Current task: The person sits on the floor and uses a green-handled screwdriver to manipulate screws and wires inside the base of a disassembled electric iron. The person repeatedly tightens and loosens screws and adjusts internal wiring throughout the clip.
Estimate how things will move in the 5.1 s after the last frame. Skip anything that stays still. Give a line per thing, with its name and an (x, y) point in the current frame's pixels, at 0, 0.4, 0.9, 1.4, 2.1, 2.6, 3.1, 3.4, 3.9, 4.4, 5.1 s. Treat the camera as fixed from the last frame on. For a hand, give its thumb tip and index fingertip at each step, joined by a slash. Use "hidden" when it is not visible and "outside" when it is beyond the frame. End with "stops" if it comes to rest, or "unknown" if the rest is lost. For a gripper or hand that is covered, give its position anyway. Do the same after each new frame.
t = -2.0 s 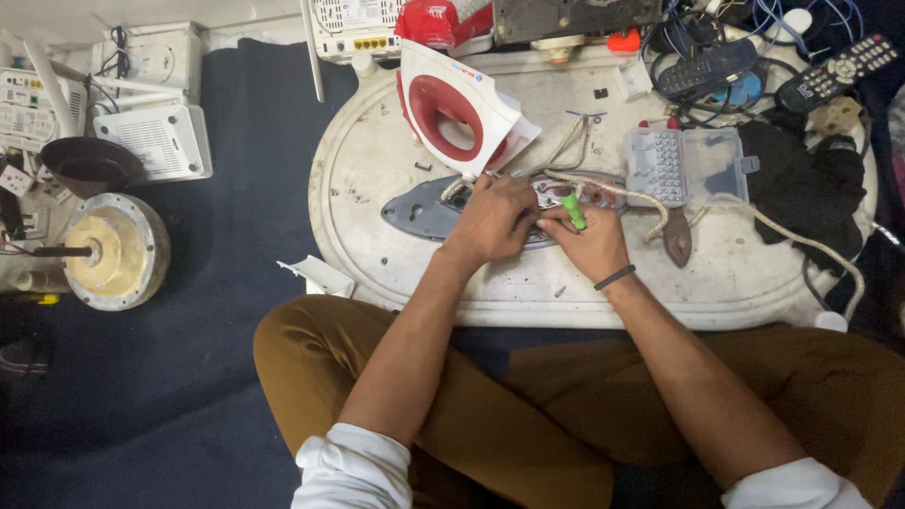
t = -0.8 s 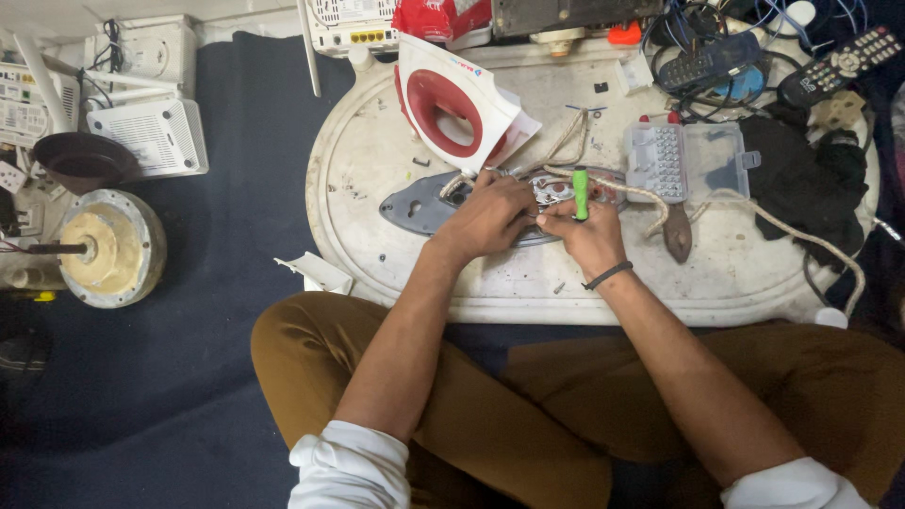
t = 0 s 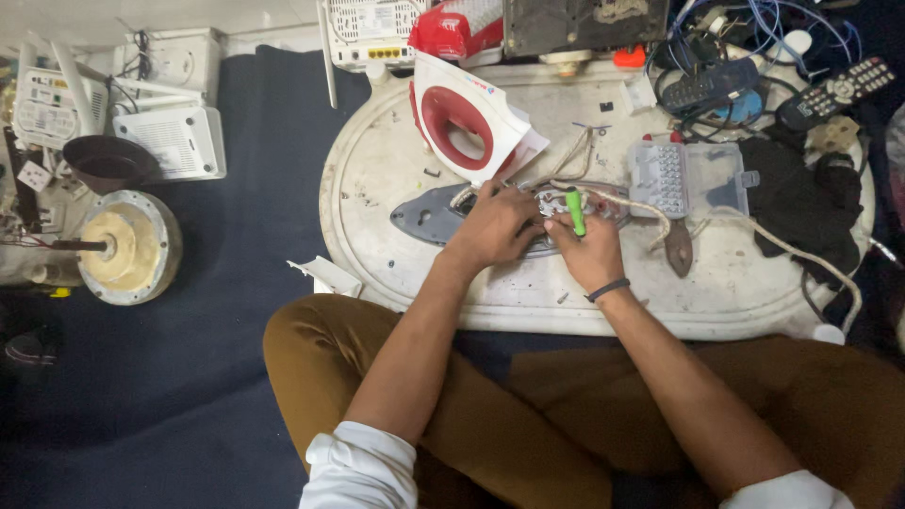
green-handled screwdriver: (577, 218) (585, 215) (563, 227) (563, 227) (619, 198) (608, 197) (595, 232) (591, 229) (597, 245) (617, 237) (645, 227)
grey iron base plate: (503, 218) (509, 217) (512, 219) (517, 217) (525, 214) (526, 214) (525, 221) (527, 224) (527, 241) (534, 260) (533, 238)
white braided power cord: (663, 222) (664, 220) (665, 223) (668, 221) (680, 209) (694, 223) stops
left hand: (539, 232)/(534, 224) (528, 224)/(527, 217) (530, 222)/(528, 216) (529, 222)/(529, 214) (558, 225)/(558, 207) (563, 264)/(571, 221) (556, 261)/(542, 257) (563, 251)/(566, 241) (574, 258)/(576, 244) (597, 262)/(600, 237) (566, 230)/(569, 218)
right hand: (549, 224)/(554, 219) (553, 225)/(553, 217) (537, 234)/(545, 226) (540, 234)/(547, 226) (609, 204)/(595, 193) (613, 209)/(614, 188) (603, 244)/(599, 229) (596, 239)/(595, 218) (583, 251)/(606, 233) (598, 237)/(603, 248) (644, 213)/(610, 222)

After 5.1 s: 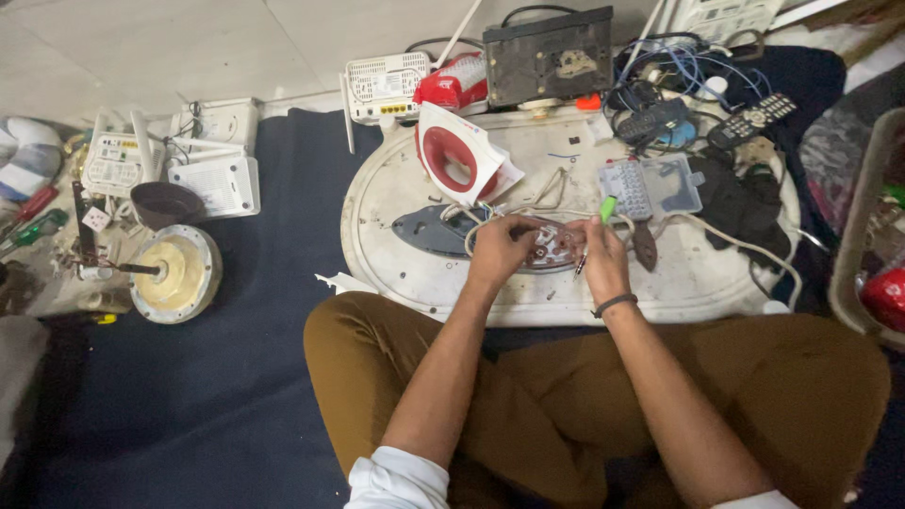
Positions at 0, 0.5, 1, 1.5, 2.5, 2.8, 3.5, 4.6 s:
green-handled screwdriver: (598, 229) (602, 219) (603, 215) (600, 220) (581, 220) (557, 229) (549, 233) (531, 232)
grey iron base plate: (501, 236) (479, 221) stops
left hand: (533, 236)/(535, 226) (544, 241)/(542, 234) (535, 230)/(541, 226) (535, 231)/(537, 225) (513, 213)/(513, 212) (511, 214)/(511, 211) (517, 217)/(516, 210) (537, 244)/(542, 219)
right hand: (596, 217)/(570, 228) (590, 209)/(575, 213) (587, 206)/(581, 207) (578, 214)/(577, 213) (554, 225)/(558, 217) (535, 237)/(543, 223) (529, 242)/(537, 228) (535, 248)/(533, 228)

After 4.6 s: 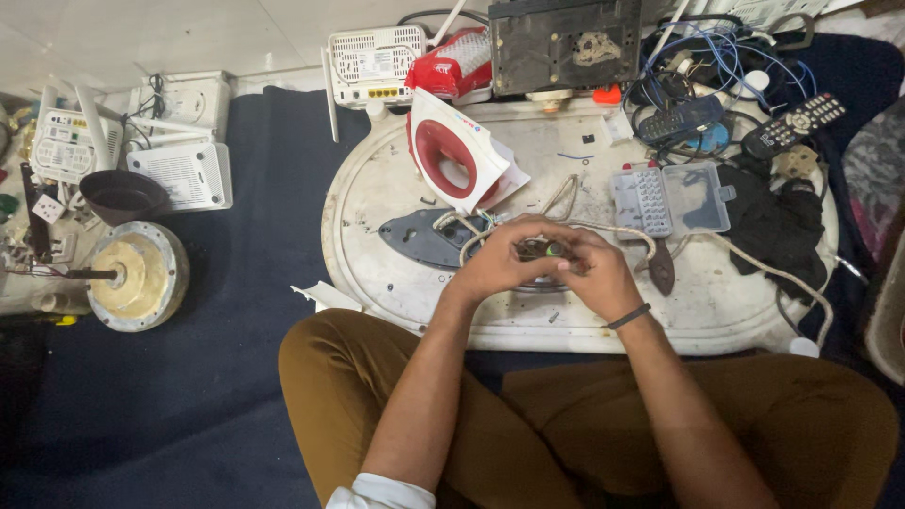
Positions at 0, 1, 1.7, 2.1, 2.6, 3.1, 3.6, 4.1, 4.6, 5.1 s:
left hand: (561, 270)/(569, 239) (559, 265)/(564, 246) (563, 262)/(561, 247) (563, 259)/(570, 246) (564, 263)/(555, 243) (565, 264)/(576, 249) (564, 264)/(543, 247) (566, 263)/(576, 248) (568, 264)/(554, 249) (565, 262)/(574, 247)

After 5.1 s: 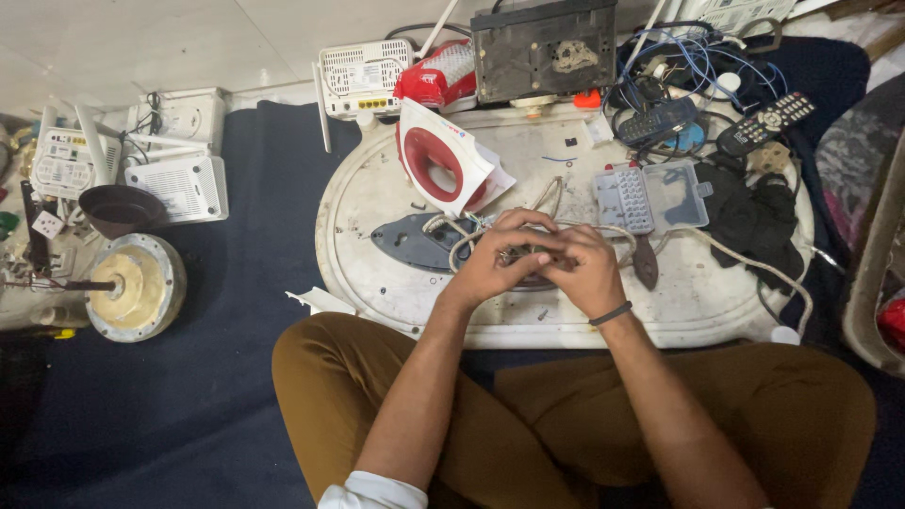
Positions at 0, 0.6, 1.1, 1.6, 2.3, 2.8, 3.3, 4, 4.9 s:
left hand: (548, 264)/(557, 250) (552, 269)/(555, 251) (550, 264)/(562, 249) (551, 269)/(551, 252) (554, 270)/(539, 248) (552, 269)/(560, 252) (552, 270)/(549, 251) (551, 265)/(534, 248) (549, 268)/(535, 251)
right hand: (538, 264)/(542, 242) (544, 266)/(554, 260) (540, 269)/(532, 250) (545, 265)/(546, 245) (547, 266)/(541, 246) (538, 264)/(542, 247) (542, 266)/(542, 242) (548, 263)/(541, 239) (546, 262)/(547, 248)

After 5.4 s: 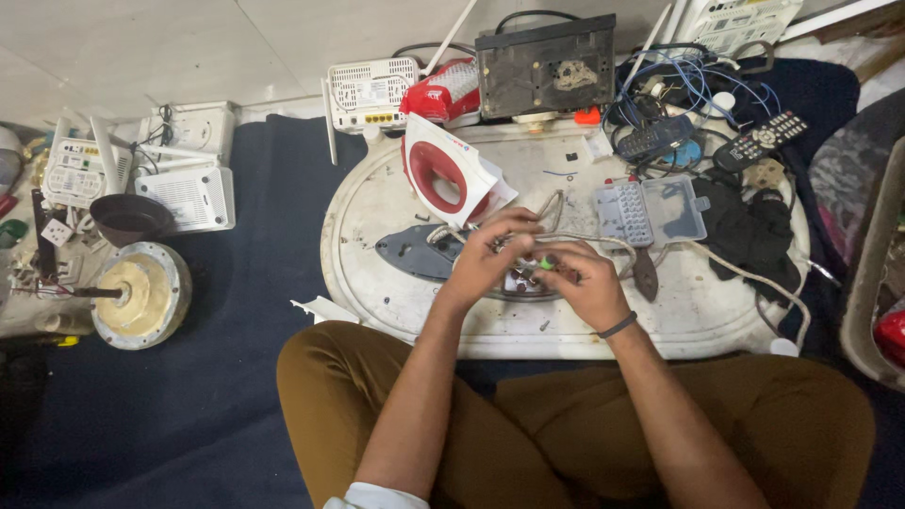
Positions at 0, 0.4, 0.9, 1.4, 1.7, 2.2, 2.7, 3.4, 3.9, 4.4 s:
green-handled screwdriver: (543, 263) (573, 243) (576, 243) (579, 238) (574, 252) (565, 255) (537, 250) (545, 250) stops
white braided power cord: (632, 253) (632, 253) (653, 256) (652, 256) (631, 254) (629, 253) (625, 249) stops
left hand: (530, 242)/(538, 232) (496, 228)/(497, 219) (499, 275)/(502, 259) (494, 270)/(499, 262) (484, 265)/(491, 251) (504, 246)/(502, 238) (501, 247)/(502, 238) (493, 239)/(497, 231) (504, 247)/(506, 240) (513, 249)/(513, 242)
right hand: (540, 277)/(539, 258) (563, 251)/(563, 233) (566, 248)/(567, 231) (568, 244)/(566, 240) (552, 254)/(564, 242) (540, 259)/(547, 241) (528, 252)/(529, 237) (523, 249)/(530, 242) stops

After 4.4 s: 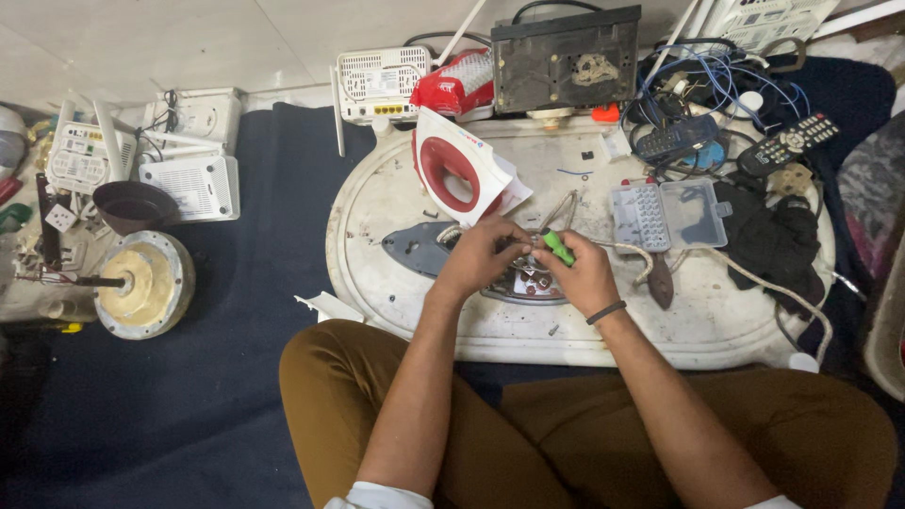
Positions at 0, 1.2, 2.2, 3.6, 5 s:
green-handled screwdriver: (560, 250) (517, 281) (538, 266) (555, 255) (532, 267)
left hand: (528, 249)/(528, 241) (498, 238)/(494, 236) (515, 271)/(512, 260) (510, 271)/(509, 256) (501, 265)/(505, 259)
right hand: (536, 253)/(542, 244) (518, 289)/(512, 265) (520, 271)/(531, 262) (543, 255)/(542, 243) (519, 271)/(525, 259)

